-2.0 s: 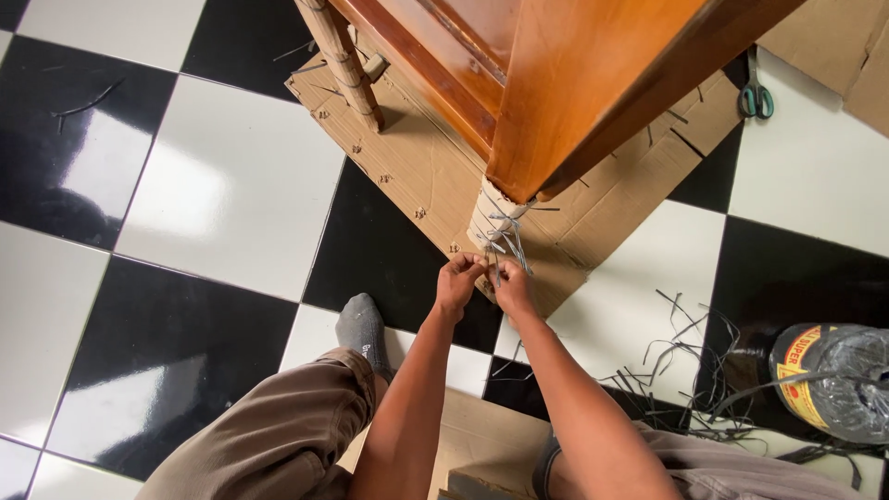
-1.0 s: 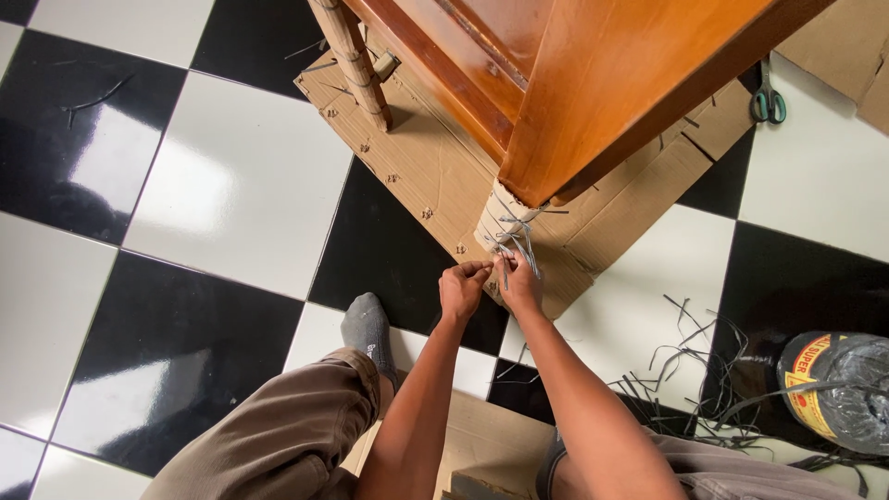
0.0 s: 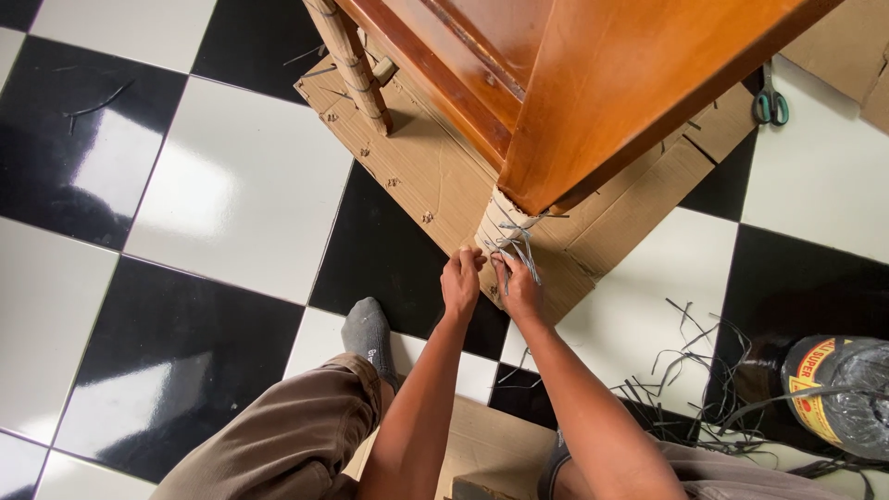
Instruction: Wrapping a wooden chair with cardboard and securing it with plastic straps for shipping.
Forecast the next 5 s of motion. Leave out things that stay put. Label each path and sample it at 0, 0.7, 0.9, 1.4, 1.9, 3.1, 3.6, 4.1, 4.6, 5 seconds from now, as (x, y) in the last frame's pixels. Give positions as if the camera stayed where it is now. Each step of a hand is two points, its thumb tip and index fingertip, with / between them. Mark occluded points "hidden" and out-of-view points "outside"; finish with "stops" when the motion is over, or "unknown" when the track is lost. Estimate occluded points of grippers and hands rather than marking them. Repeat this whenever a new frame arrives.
left hand: (470, 249)/(482, 255) (482, 258)/(486, 263) (482, 258)/(486, 263) (482, 258)/(488, 264) (483, 259)/(488, 265) (485, 263)/(487, 263) (489, 264)/(490, 262) (486, 259)/(490, 260) (487, 256)/(490, 257) (496, 262)/(497, 262)
right hand: (496, 263)/(491, 261) (491, 258)/(496, 261) (487, 259)/(494, 263) (494, 263)/(490, 257) (492, 263)/(496, 261) (496, 264)/(492, 259) (499, 266)/(495, 262) (503, 272)/(502, 269) stops

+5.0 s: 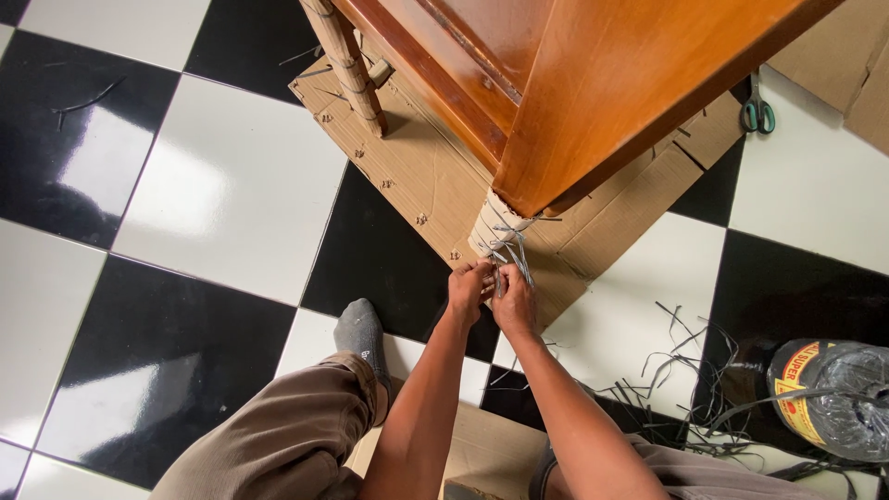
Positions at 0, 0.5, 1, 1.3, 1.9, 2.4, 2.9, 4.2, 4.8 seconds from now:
wooden chair: (542, 83) (542, 83) (542, 83) (542, 83) (542, 83) (542, 83) (519, 57) (515, 39) (473, 38)
left hand: (491, 264)/(491, 264) (495, 261)/(494, 262) (494, 258)/(494, 259) (493, 262)/(490, 259) (466, 269)/(461, 261) (436, 213)/(430, 199) (559, 129)/(409, 82) (420, 144)/(319, 72) (353, 145)/(292, 95)
right hand: (500, 276)/(499, 274) (500, 276)/(499, 275) (496, 274)/(498, 274) (496, 281)/(499, 278) (501, 289)/(503, 290) (537, 232)/(538, 227) (642, 105)/(612, 120) (647, 69)/(615, 114) (630, 99)/(599, 145)

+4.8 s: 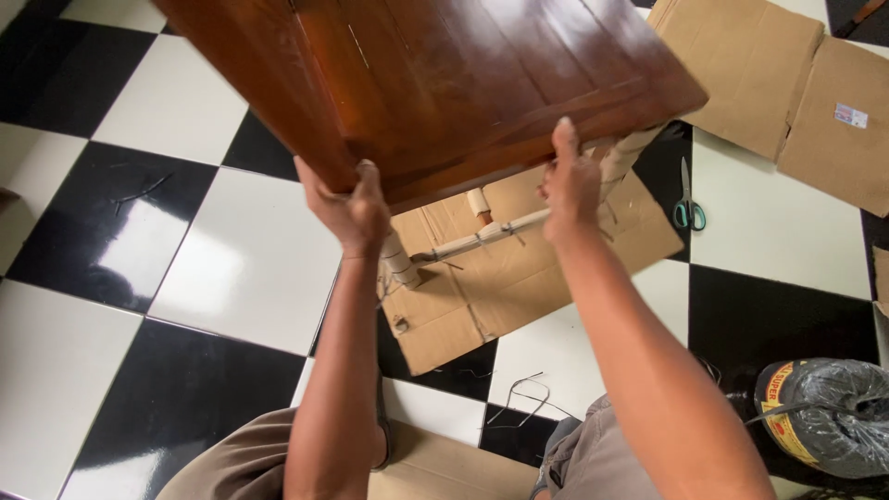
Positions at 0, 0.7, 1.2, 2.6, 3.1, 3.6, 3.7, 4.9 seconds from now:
wooden chair: (451, 83) (411, 70) (396, 71) (382, 75) (384, 51) (455, 79) (467, 86) (463, 131)
left hand: (366, 166)/(324, 129) (463, 199)/(379, 182) (415, 137)/(342, 152) (374, 153)/(333, 134) (293, 110)/(294, 96) (275, 124)/(274, 102) (275, 130)/(276, 109) (545, 282)/(552, 251)
right hand: (567, 121)/(552, 159) (634, 97)/(631, 115) (600, 104)/(585, 120) (488, 72)/(476, 71) (445, 70)/(435, 65) (420, 150)/(450, 173) (420, 169)/(450, 188) (598, 229)/(585, 217)

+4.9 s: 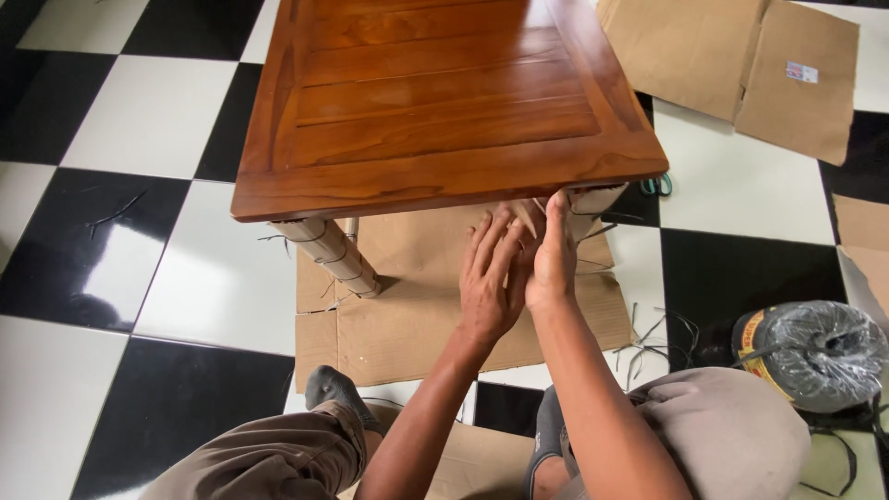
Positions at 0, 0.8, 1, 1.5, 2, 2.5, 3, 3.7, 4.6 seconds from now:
folded cardboard piece: (865, 257) (865, 257) (865, 257) (865, 257) (865, 257) (865, 257) (865, 257) (865, 257) outside
left hand: (521, 253)/(521, 221) (578, 350)/(587, 350) (580, 364)/(587, 367) (609, 386)/(616, 389) (624, 395)/(633, 398) (632, 397)/(641, 401) (634, 388)/(639, 384) (625, 355)/(635, 325) (632, 361)/(640, 326)
right hand: (563, 197)/(553, 190) (615, 344)/(611, 338) (635, 361)/(630, 355) (694, 383)/(685, 371) outside outside (847, 404)/(831, 396) (877, 380)/(869, 385) (853, 319)/(830, 323)

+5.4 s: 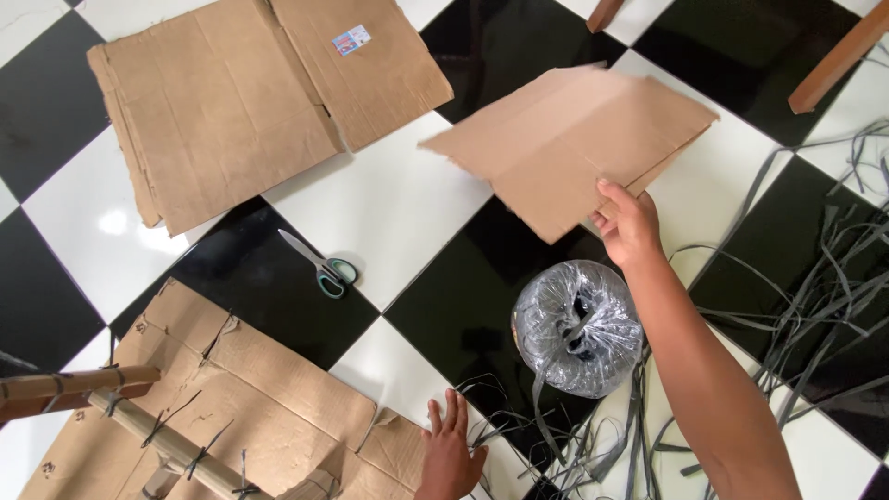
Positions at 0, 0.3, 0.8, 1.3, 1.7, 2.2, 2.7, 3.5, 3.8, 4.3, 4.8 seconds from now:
folded cardboard piece: (572, 146) (532, 176) (318, 488) hidden hidden hidden hidden hidden hidden hidden hidden
left hand: (484, 449)/(460, 397) (482, 448)/(463, 406) outside unknown
right hand: (607, 186)/(604, 179) (601, 276)/(583, 237) outside unknown

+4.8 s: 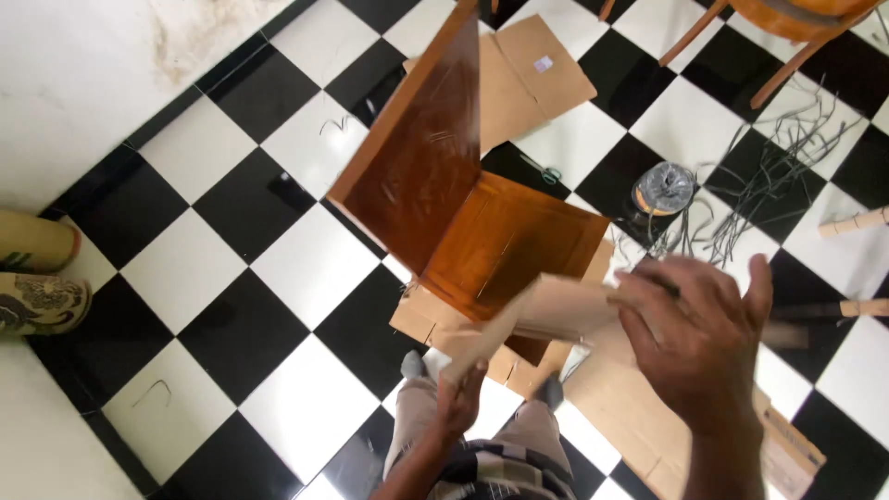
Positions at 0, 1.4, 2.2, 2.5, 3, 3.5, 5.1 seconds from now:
folded cardboard piece: (556, 319) (265, 118) (334, 137) (367, 161) (356, 151) stops
left hand: (483, 367)/(485, 364) (233, 211)/(260, 213) (302, 237)/(298, 264) (315, 266)/(302, 273) (250, 298)/(245, 310) (290, 288)/(290, 298) (259, 186)/(257, 195)
right hand: (624, 292)/(624, 283) (350, 291)/(370, 241) (309, 269)/(336, 224) (325, 291)/(357, 253) (387, 396)/(390, 406) (392, 402)/(392, 403) (347, 264)/(347, 278)

